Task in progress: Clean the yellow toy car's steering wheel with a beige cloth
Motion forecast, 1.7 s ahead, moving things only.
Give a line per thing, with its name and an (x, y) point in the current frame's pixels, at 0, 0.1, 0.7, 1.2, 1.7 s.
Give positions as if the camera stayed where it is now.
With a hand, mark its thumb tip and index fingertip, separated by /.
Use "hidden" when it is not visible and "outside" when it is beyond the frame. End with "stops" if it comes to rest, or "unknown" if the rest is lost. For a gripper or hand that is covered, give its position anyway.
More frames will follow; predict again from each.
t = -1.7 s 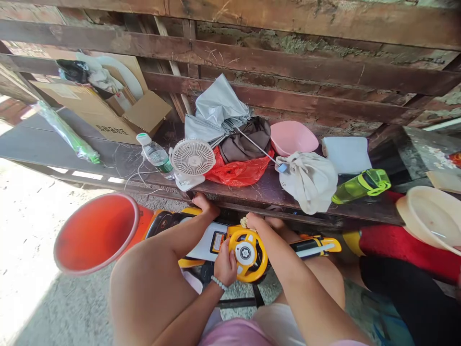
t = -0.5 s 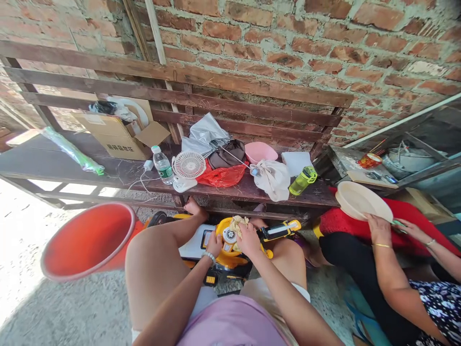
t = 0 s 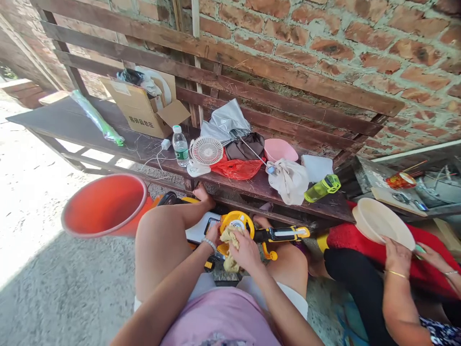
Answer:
beige cloth: (230, 248) (235, 229) (230, 242) (240, 212) (244, 226)
right hand: (233, 242)/(232, 233) (234, 233)/(233, 224) (233, 258)/(228, 254) (243, 226)/(235, 214) (246, 227)/(243, 215)

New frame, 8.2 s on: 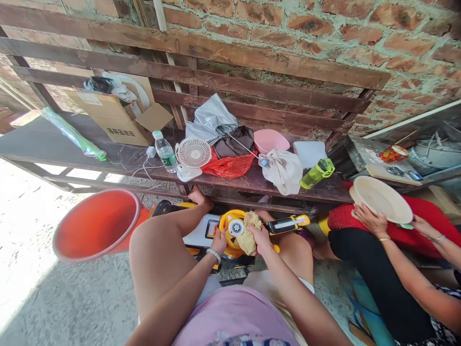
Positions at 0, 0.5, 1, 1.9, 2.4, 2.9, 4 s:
beige cloth: (249, 234) (241, 248) (253, 239) (249, 242) (279, 231) (287, 222) (284, 238)
right hand: (248, 227)/(251, 222) (241, 238)/(238, 243) (250, 237)/(254, 227) (250, 238)/(251, 227) (283, 233)/(282, 223) (281, 223)/(278, 219) (288, 229)/(291, 220)

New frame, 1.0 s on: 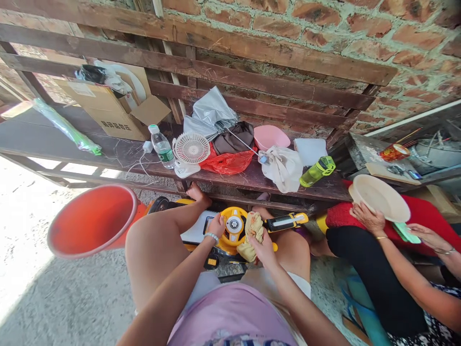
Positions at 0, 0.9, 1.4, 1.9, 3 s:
beige cloth: (251, 236) (247, 240) (277, 229) (286, 220) (282, 236)
right hand: (248, 235)/(253, 224) (248, 235)/(249, 225) (281, 231)/(281, 221) (280, 221)/(277, 217) (286, 227)/(290, 218)

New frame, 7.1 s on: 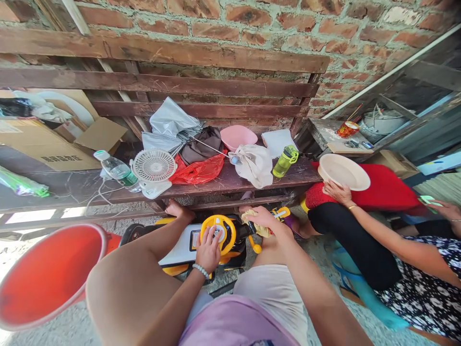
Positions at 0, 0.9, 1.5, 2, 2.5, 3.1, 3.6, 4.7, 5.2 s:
beige cloth: (256, 222) (263, 227) (261, 228) (259, 229) (267, 218) (253, 210) (270, 208) (288, 208) (284, 209)
right hand: (246, 218)/(248, 219) (263, 220)/(264, 217) unknown

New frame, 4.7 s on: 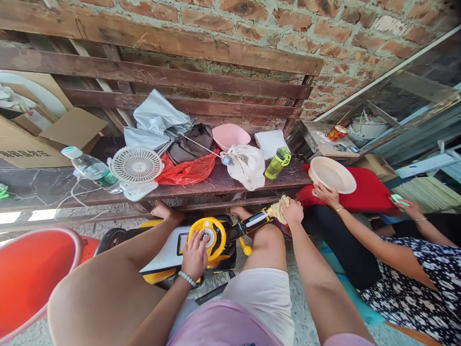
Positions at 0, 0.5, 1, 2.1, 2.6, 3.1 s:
beige cloth: (279, 209) (275, 210) (282, 209) (254, 231) (269, 203) (262, 223)
right hand: (283, 202)/(287, 201) (271, 207)/(275, 205) (280, 208)/(283, 205) (253, 236)/(252, 232) (268, 209)/(267, 204) (258, 225)/(257, 222)

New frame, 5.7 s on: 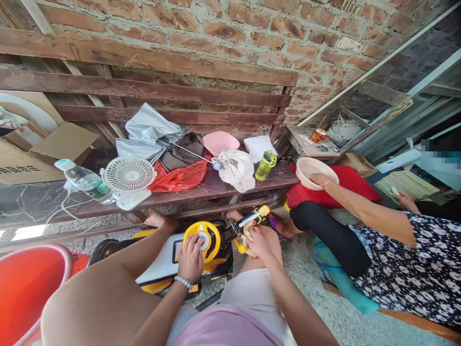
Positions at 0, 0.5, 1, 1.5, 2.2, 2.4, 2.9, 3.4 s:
beige cloth: (249, 236) (257, 232) (262, 223) (249, 227) (244, 236) (253, 247) (221, 236) (225, 258)
right hand: (248, 240)/(245, 235) (258, 230)/(259, 225) (255, 222)/(255, 217) (243, 229)/(241, 227) (240, 224)/(236, 224) (250, 237)/(248, 239) (222, 248)/(221, 229) (222, 260)/(214, 245)

